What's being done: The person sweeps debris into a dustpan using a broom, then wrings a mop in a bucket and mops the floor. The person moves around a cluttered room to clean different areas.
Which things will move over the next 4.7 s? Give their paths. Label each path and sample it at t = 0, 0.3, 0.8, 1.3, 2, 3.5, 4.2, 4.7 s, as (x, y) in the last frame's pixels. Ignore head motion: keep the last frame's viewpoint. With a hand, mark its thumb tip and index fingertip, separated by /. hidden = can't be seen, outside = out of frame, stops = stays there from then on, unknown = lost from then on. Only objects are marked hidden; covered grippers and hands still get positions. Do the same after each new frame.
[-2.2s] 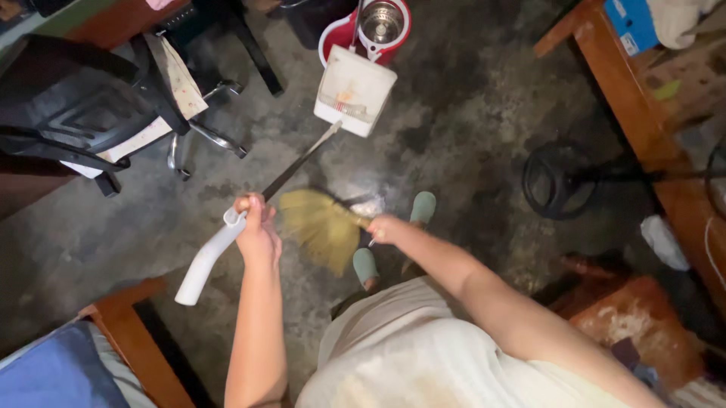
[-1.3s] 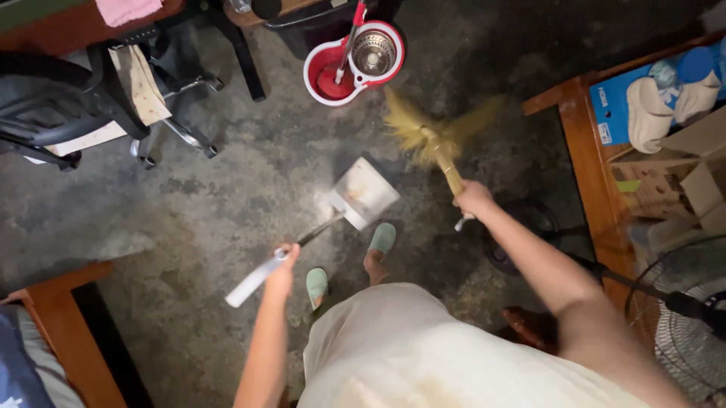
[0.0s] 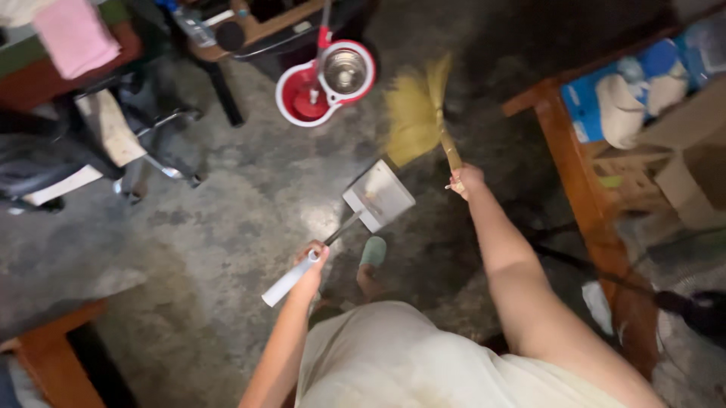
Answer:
yellow straw broom: (433, 122) (487, 117) (520, 200) (500, 44) (561, 118) outside outside outside
white long-handled dustpan: (377, 198) (403, 173) (473, 29) outside outside outside outside outside
left hand: (328, 249)/(321, 258) (349, 209)/(344, 216) (381, 58)/(379, 61) outside outside outside outside outside
right hand: (449, 167)/(449, 162) (510, 224)/(512, 209) (476, 240)/(475, 240) (492, 56)/(492, 60) (551, 187)/(551, 186) outside outside outside

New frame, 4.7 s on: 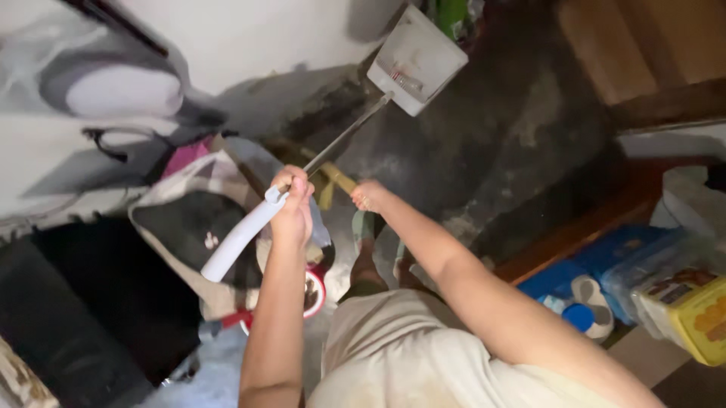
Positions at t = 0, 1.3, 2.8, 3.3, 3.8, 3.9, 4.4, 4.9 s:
yellow straw broom: (329, 172) (615, 84) (638, 129) (556, 146) (588, 201) (563, 199) (510, 135) (614, 72)
white long-handled dustpan: (414, 65) (427, 138) (509, 113) (499, 127) (482, 146) (479, 143) (462, 136) (483, 151)
left hand: (299, 181)/(294, 190) (395, 137)/(388, 139) (468, 111)/(469, 110) (480, 112)/(479, 111) (470, 148)/(465, 141) (471, 152)/(466, 145) (469, 140)/(461, 133) (470, 154)/(463, 151)
right hand: (348, 194)/(352, 194) (602, 199)/(616, 177) (594, 198)/(598, 195) (574, 277)/(579, 245) (532, 249)/(539, 251) (511, 236)/(519, 238) (525, 201)/(531, 205) (660, 185)/(661, 173)

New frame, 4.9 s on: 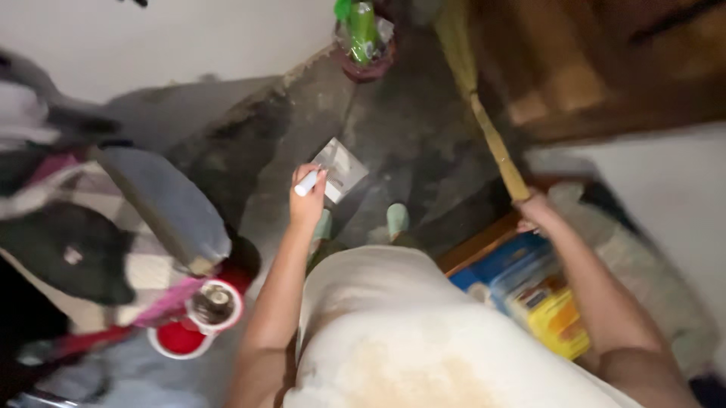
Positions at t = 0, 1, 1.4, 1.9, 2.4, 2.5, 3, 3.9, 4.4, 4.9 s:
yellow straw broom: (473, 100) (397, 151) (387, 133) (385, 120) (384, 180) (390, 187) (376, 121) (409, 132) (456, 187) (393, 238)
white long-handled dustpan: (337, 170) (357, 197) (362, 199) (388, 203) (404, 216) (405, 222) (421, 225) (485, 230) (499, 239) (513, 254)
left hand: (324, 173)/(319, 170) (353, 204)/(345, 202) (369, 212)/(361, 213) (397, 219)/(392, 222) (402, 224)/(395, 229) (402, 226)/(396, 231) (434, 235)/(429, 239) (497, 246)/(494, 250) (511, 258)/(508, 262) (532, 252)/(531, 261)
right hand: (510, 203)/(514, 192) (521, 207)/(497, 176) (464, 170)/(446, 161) (530, 80)/(488, 71) (475, 153)/(443, 150) (491, 142)/(456, 139) (483, 88)/(451, 88) (515, 54)/(475, 67) (521, 93)/(486, 107) (441, 150)/(409, 170)

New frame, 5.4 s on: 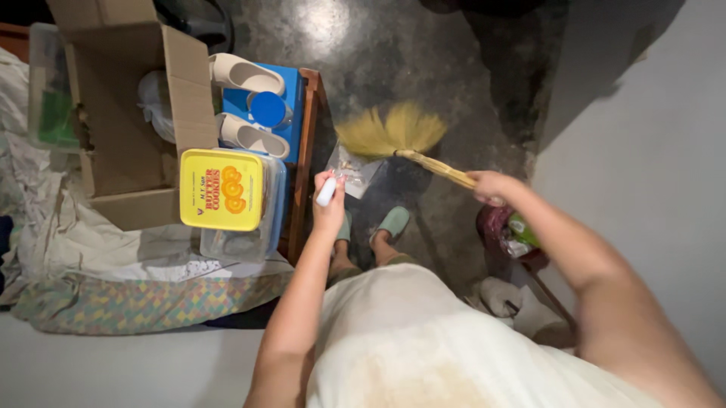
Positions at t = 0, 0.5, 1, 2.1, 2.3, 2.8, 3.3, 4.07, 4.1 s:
yellow straw broom: (402, 145) (430, 142) (408, 153) (409, 115) (398, 153) (427, 127) (453, 144) (366, 164) (371, 157)
white long-handled dustpan: (354, 172) (363, 172) (352, 182) (347, 179) (350, 180) (340, 197) (370, 113) (421, 40) (419, 44)
left hand: (341, 179)/(333, 174) (357, 176)/(350, 175) (355, 216)/(347, 212) (361, 212)/(351, 210) (357, 206)/(349, 204) (326, 227)/(320, 224) (340, 200)/(335, 199) (348, 146)/(345, 141) (347, 147)/(344, 142)
right hand: (478, 193)/(464, 174) (477, 223)/(470, 193) (518, 246)/(497, 208) (475, 186)/(463, 157) (476, 208)/(458, 182) (524, 213)/(511, 177) (486, 234)/(486, 213) (392, 204)/(392, 193) (400, 199)/(400, 188)

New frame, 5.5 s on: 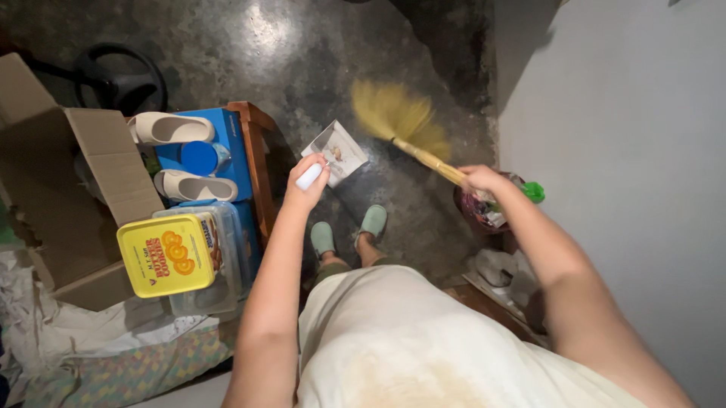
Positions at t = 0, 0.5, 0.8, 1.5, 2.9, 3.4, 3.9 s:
yellow straw broom: (402, 134) (402, 131) (369, 153) (397, 180) (448, 182) (474, 142) (469, 128)
white long-handled dustpan: (335, 154) (332, 166) (329, 171) (306, 183) (461, 46) (444, 57) (451, 39)
left hand: (328, 168)/(323, 166) (331, 165)/(324, 165) (325, 166)/(320, 165) (306, 191)/(302, 189) (405, 139)/(400, 135) (402, 142)/(397, 127) (413, 93)/(427, 63)
right hand: (462, 188)/(452, 169) (477, 214)/(466, 187) (426, 221)/(419, 199) (405, 272)/(407, 250) (452, 266)/(458, 248) (466, 243)/(469, 226) (424, 208)/(436, 197)

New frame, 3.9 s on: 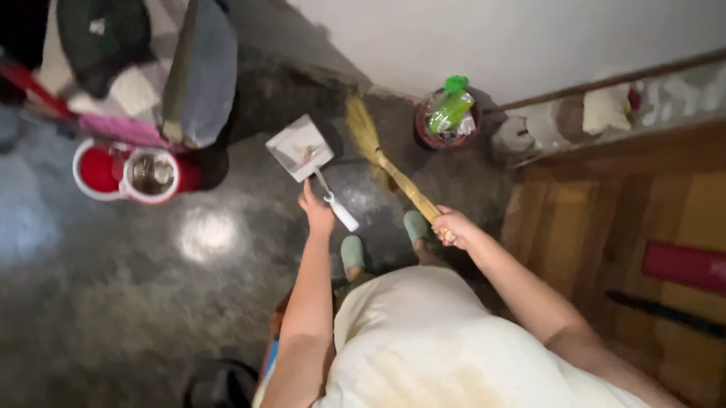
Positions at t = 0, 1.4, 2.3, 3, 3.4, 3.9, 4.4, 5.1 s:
yellow straw broom: (381, 156) (434, 197) (451, 212) (451, 212) (451, 212) (451, 209) (454, 214) (455, 215)
white long-handled dustpan: (302, 151) (369, 164) (495, 120) (501, 118) (507, 115) (522, 104) (516, 114) (535, 137)
left hand: (332, 196)/(313, 177) (355, 205)/(355, 196) (420, 241)/(427, 220) (419, 238)/(431, 220) (421, 239)/(434, 220) (417, 240)/(430, 225) (415, 245)/(428, 229) (417, 264)/(433, 246)
right hand: (435, 227)/(429, 207) (458, 271)/(458, 258) (460, 254)/(462, 257) (460, 259)/(462, 262) (462, 254)/(464, 258) (462, 254)/(465, 257) (465, 258)/(468, 260) (468, 261)/(470, 263)

